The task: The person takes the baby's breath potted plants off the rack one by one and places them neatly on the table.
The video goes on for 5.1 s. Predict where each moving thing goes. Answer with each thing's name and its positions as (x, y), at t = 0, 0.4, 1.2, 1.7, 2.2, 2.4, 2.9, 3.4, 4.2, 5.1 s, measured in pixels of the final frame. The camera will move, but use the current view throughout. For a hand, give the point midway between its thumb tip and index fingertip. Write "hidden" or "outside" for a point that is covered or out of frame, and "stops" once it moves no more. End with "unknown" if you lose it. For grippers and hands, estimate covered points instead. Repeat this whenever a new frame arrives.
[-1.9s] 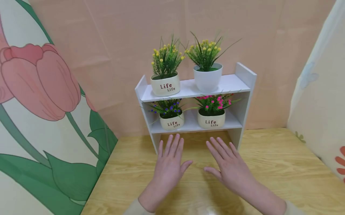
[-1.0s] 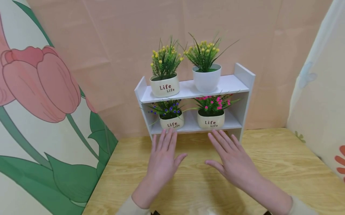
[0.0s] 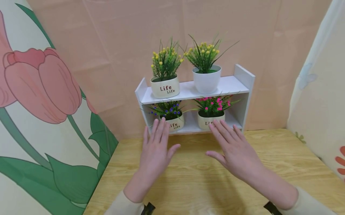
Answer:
left hand: (180, 133) (176, 128) (169, 115) (166, 108) stops
right hand: (214, 139) (214, 134) (212, 122) (212, 112) (214, 102) (215, 99) (218, 93) (219, 87) (222, 71) (219, 69)

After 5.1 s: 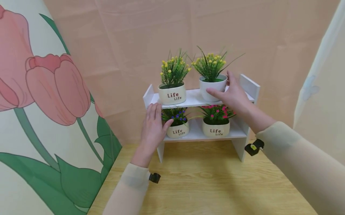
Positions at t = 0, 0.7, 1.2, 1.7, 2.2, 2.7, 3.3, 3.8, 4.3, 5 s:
yellow flower plant in round white pot: (212, 81) (212, 81) (213, 81) (217, 81) (227, 84) (238, 89) (252, 98) (260, 107) (265, 121) (284, 139)
right hand: (225, 78) (222, 78) (222, 78) (225, 78) (234, 81) (246, 87) (258, 100) (267, 110) (273, 123) (290, 139)

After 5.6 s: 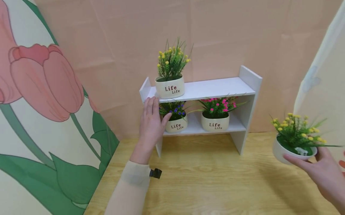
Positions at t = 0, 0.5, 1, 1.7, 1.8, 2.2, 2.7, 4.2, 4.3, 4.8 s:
yellow flower plant in round white pot: (295, 145) (299, 149) (300, 155) (301, 158) (301, 159) (302, 159) (302, 161) (298, 162) stops
right hand: (298, 144) (300, 151) (303, 155) (305, 158) (306, 158) (306, 157) (310, 158) (331, 138) (330, 136) (310, 125)

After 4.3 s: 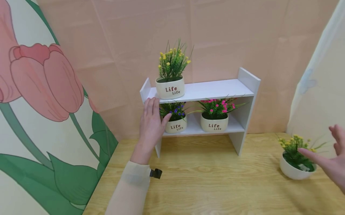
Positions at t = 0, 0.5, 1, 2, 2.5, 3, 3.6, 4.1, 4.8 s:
right hand: (325, 136) (307, 126) (271, 118) (215, 94) (201, 84) (191, 80) (184, 78) (179, 80) (178, 81)

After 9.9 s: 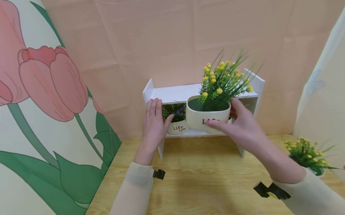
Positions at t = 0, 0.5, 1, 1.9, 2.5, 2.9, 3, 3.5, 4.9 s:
yellow flower plant in oval cream Life pot: (210, 104) (222, 113) (237, 128) (249, 148) (255, 157) (258, 160) (259, 161) (263, 164) (265, 166)
right hand: (219, 112) (232, 121) (245, 132) (257, 152) (263, 161) (268, 167) (270, 168) (274, 171) (278, 171)

